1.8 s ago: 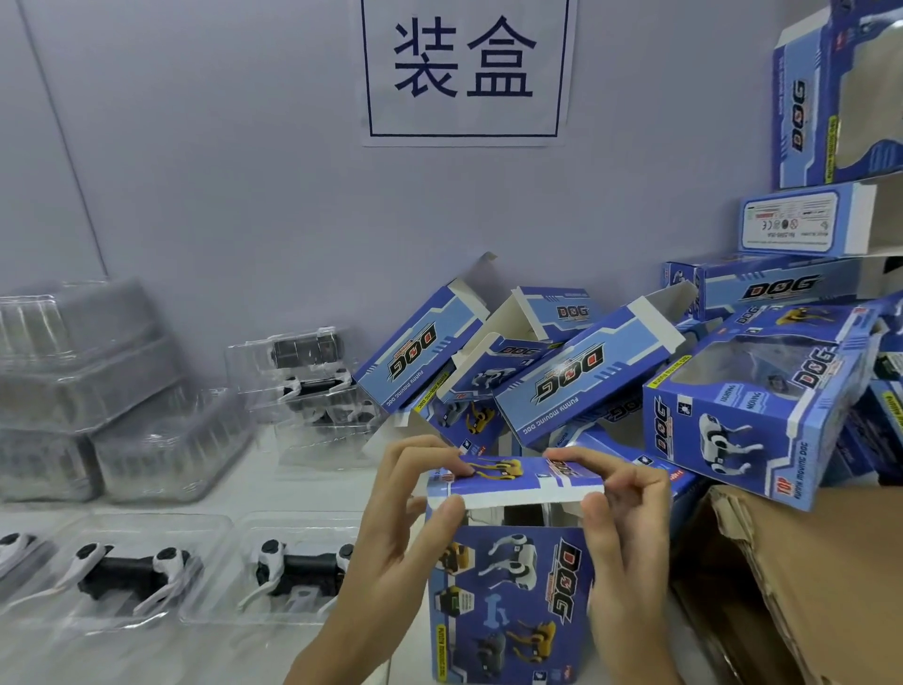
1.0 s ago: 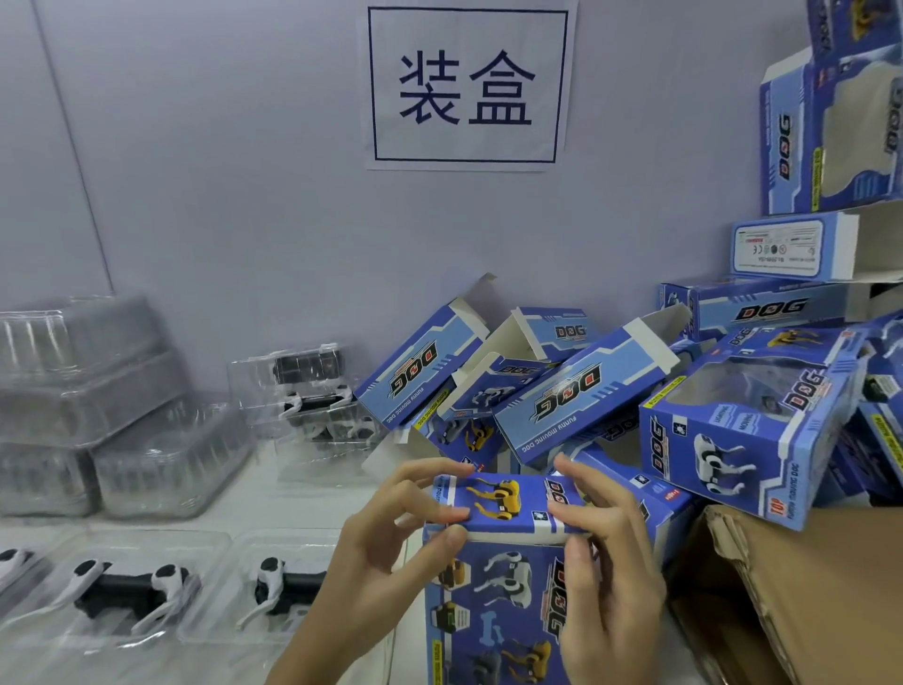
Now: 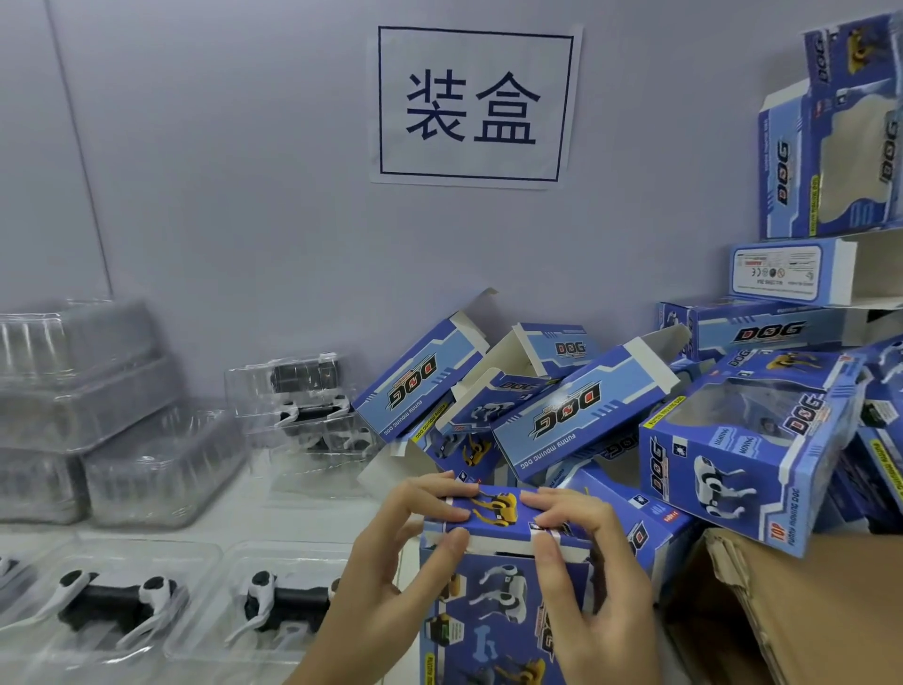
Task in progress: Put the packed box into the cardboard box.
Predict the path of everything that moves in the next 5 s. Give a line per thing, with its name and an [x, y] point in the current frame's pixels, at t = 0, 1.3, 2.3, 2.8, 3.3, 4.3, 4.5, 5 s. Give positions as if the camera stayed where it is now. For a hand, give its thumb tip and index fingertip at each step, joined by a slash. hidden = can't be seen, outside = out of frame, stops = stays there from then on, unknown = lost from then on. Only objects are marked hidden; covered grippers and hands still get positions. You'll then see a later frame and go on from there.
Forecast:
left hand: [459, 524]/[467, 518] [464, 537]/[463, 533] [517, 588]/[483, 506] [495, 563]/[500, 520] [509, 577]/[507, 539] [518, 567]/[508, 571] [530, 575]/[525, 561] [540, 574]/[534, 563]
right hand: [546, 528]/[543, 521] [497, 552]/[499, 536] [541, 536]/[515, 487] [496, 587]/[490, 516] [522, 573]/[525, 536] [539, 545]/[531, 531] [541, 543]/[528, 528] [534, 544]/[515, 518]

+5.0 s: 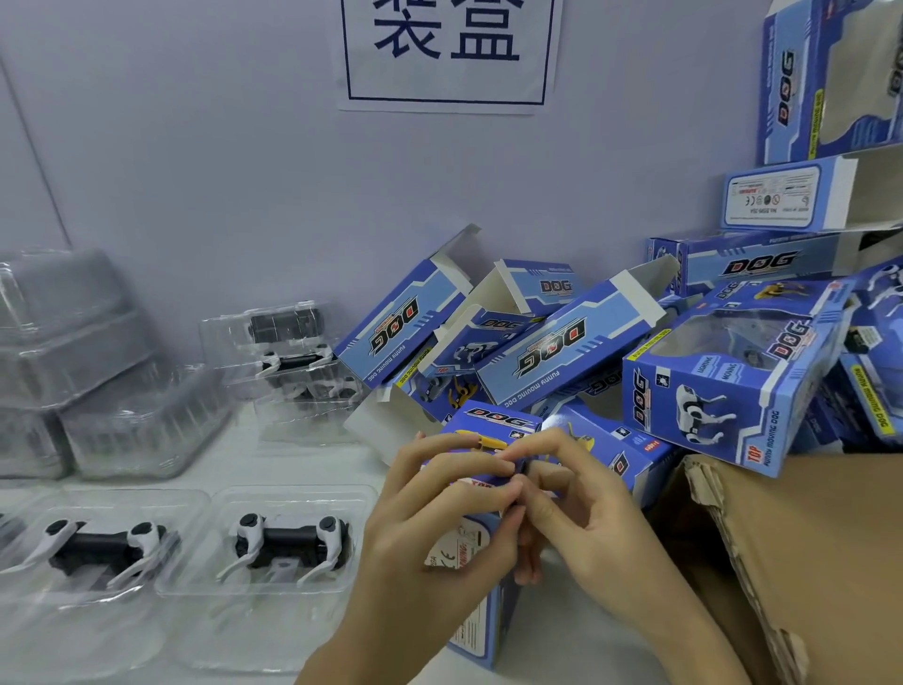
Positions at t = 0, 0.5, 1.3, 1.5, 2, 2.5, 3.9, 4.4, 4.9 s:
blue toy dog packaging box: [480, 534] [457, 494] [459, 497] [461, 499] [460, 505] [463, 501] [487, 464] [671, 411] outside
left hand: [520, 502]/[515, 492] [393, 446]/[384, 413] [410, 448]/[398, 428] [432, 458]/[392, 400] [447, 476]/[414, 389] [449, 472]/[429, 401] [423, 442]/[416, 387] [341, 401]/[397, 421] [394, 443]/[413, 459]
right hand: [514, 474]/[497, 452] [500, 483]/[489, 466] [450, 429]/[435, 408] [391, 431]/[369, 394] [408, 440]/[394, 437] [425, 459]/[396, 418] [559, 448]/[606, 349] unknown

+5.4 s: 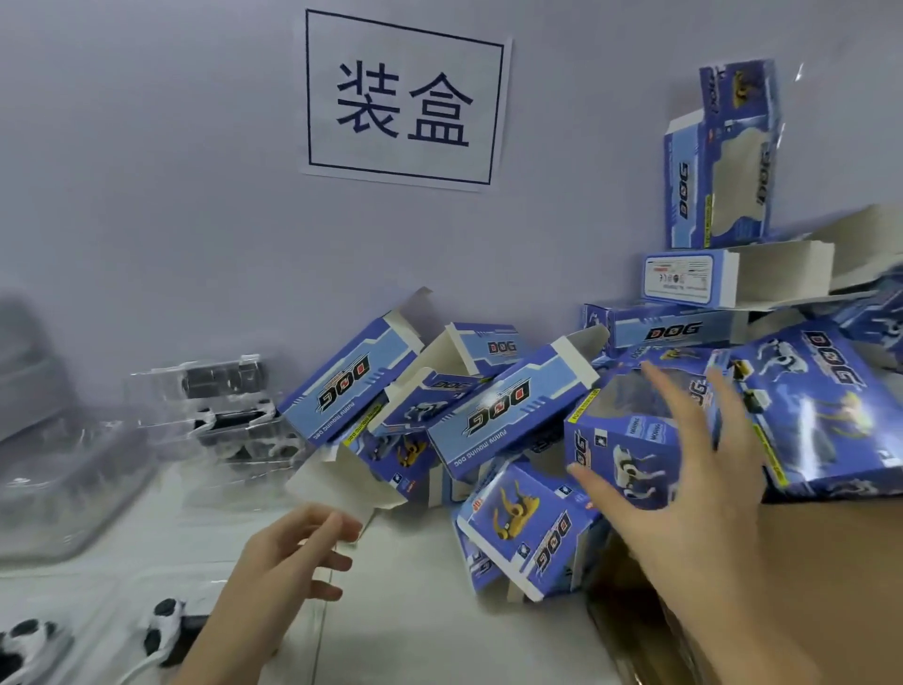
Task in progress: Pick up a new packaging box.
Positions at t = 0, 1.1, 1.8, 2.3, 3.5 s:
blue toy dog packaging box: [646, 427] [387, 459] [440, 531] [411, 591] [410, 581]
left hand: [341, 518]/[358, 537] [314, 479]/[340, 453] [405, 573]/[364, 460] [375, 522]/[387, 478] [244, 584]/[289, 526]
right hand: [579, 470]/[647, 369] [370, 597]/[402, 469] [464, 564]/[516, 467] [441, 585]/[470, 501] [389, 650]/[482, 477]

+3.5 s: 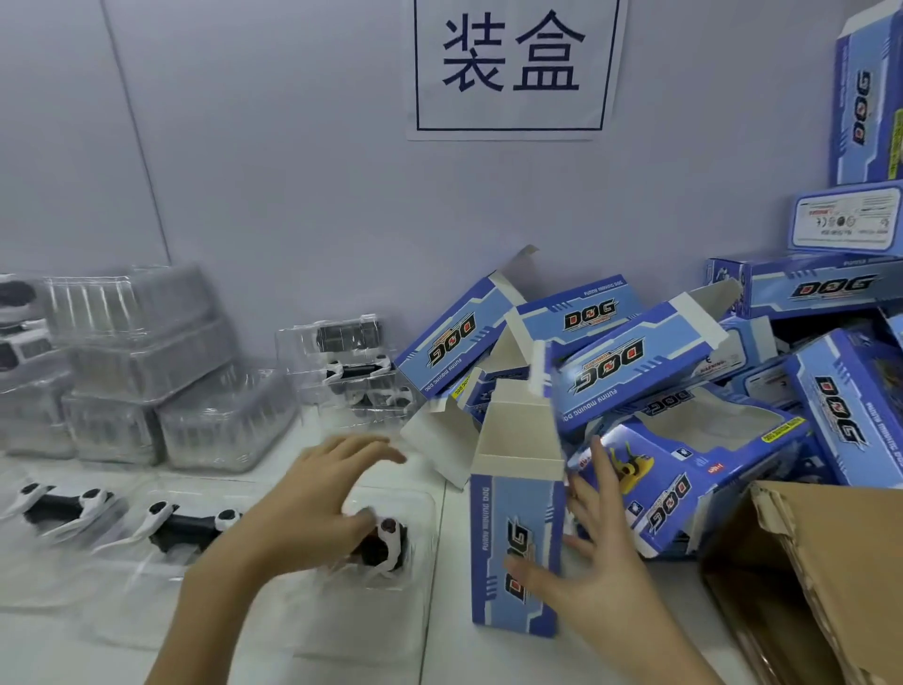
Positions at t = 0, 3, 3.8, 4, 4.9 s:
blue toy dog packaging box: [518, 523] hidden [487, 533] [511, 536] [519, 531]
toy dog in clear plastic tray: [360, 548] hidden [536, 345] [543, 350] [528, 466]

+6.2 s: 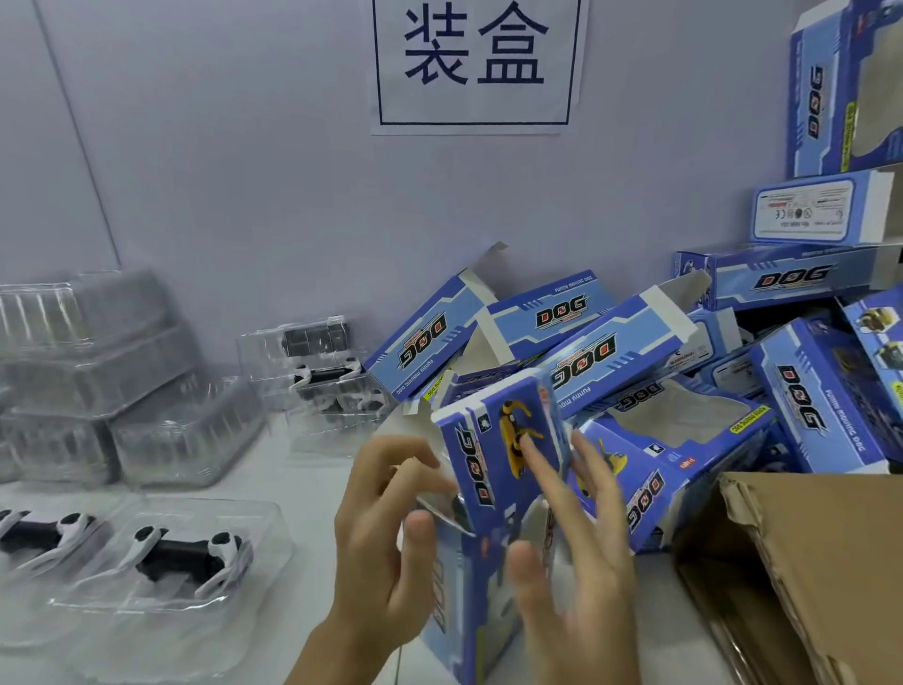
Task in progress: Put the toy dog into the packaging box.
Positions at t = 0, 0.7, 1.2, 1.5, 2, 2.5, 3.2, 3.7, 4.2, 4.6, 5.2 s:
blue toy dog packaging box: [487, 544] [500, 559] [495, 544] [496, 545] [489, 545] [495, 541] [499, 554] stops
toy dog in clear plastic tray: [494, 579] [496, 517] [490, 487] [486, 482] [480, 485] [483, 486] [500, 494] hidden hidden hidden hidden
left hand: [413, 474]/[450, 487] [470, 498]/[453, 420] [496, 503]/[415, 428] [480, 494]/[415, 424] [451, 479]/[412, 395] [487, 508]/[426, 385] [444, 456]/[486, 457] [439, 470]/[452, 455] [450, 469]/[468, 460] [457, 464]/[467, 458] [460, 472]/[458, 469]
right hand: [511, 521]/[525, 439] [496, 594]/[512, 477] [581, 496]/[597, 424] [523, 513]/[573, 425] [515, 525]/[533, 439] [524, 523]/[514, 478] [537, 496]/[521, 466] [549, 506]/[580, 425] [544, 484]/[546, 472] [551, 490]/[553, 486] [497, 512]/[514, 446]

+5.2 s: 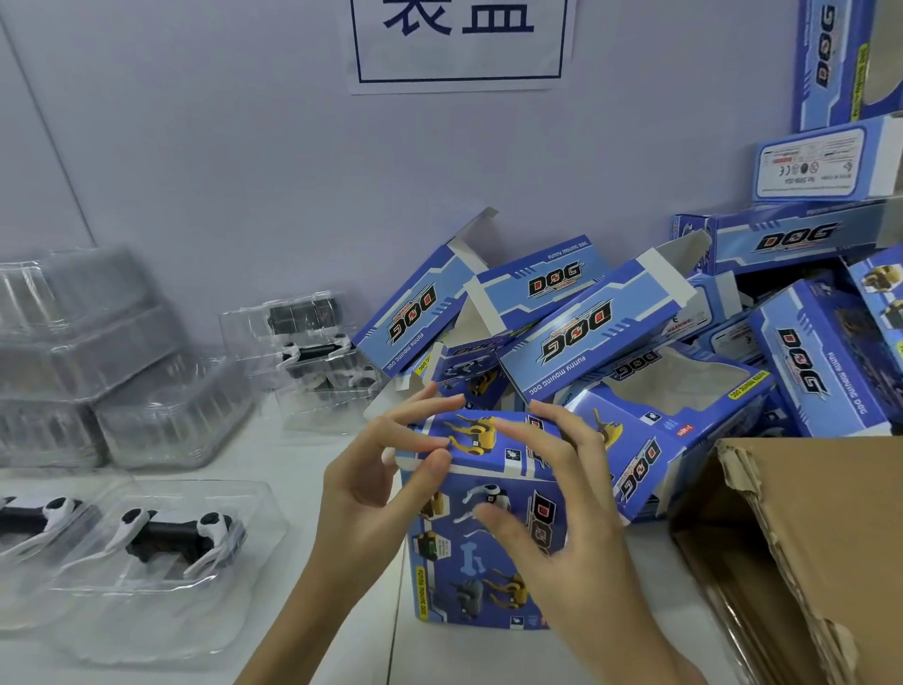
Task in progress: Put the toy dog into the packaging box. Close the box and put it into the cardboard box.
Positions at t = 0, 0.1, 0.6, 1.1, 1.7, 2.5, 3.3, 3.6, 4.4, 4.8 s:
blue toy dog packaging box: [487, 523] [487, 523] [486, 519] [486, 519] [487, 518] [513, 524] [484, 511] [447, 474] [490, 434] [699, 404]
toy dog in clear plastic tray: hidden hidden hidden hidden hidden hidden hidden hidden [496, 422] [706, 386]
left hand: [447, 445]/[446, 441] [441, 440]/[445, 440] [435, 440]/[428, 448] [444, 464]/[431, 443] [444, 461]/[439, 444] [485, 516]/[469, 411] [479, 488]/[438, 395] [525, 517]/[492, 415] [424, 436]/[417, 375] [384, 407]/[429, 381]
right hand: [487, 484]/[504, 417] [478, 495]/[512, 412] [472, 503]/[500, 419] [483, 505]/[498, 465] [489, 482]/[479, 446] [442, 469]/[430, 450] [596, 449]/[579, 416] [544, 437]/[538, 401] [558, 432]/[589, 369] [773, 530]/[855, 382]

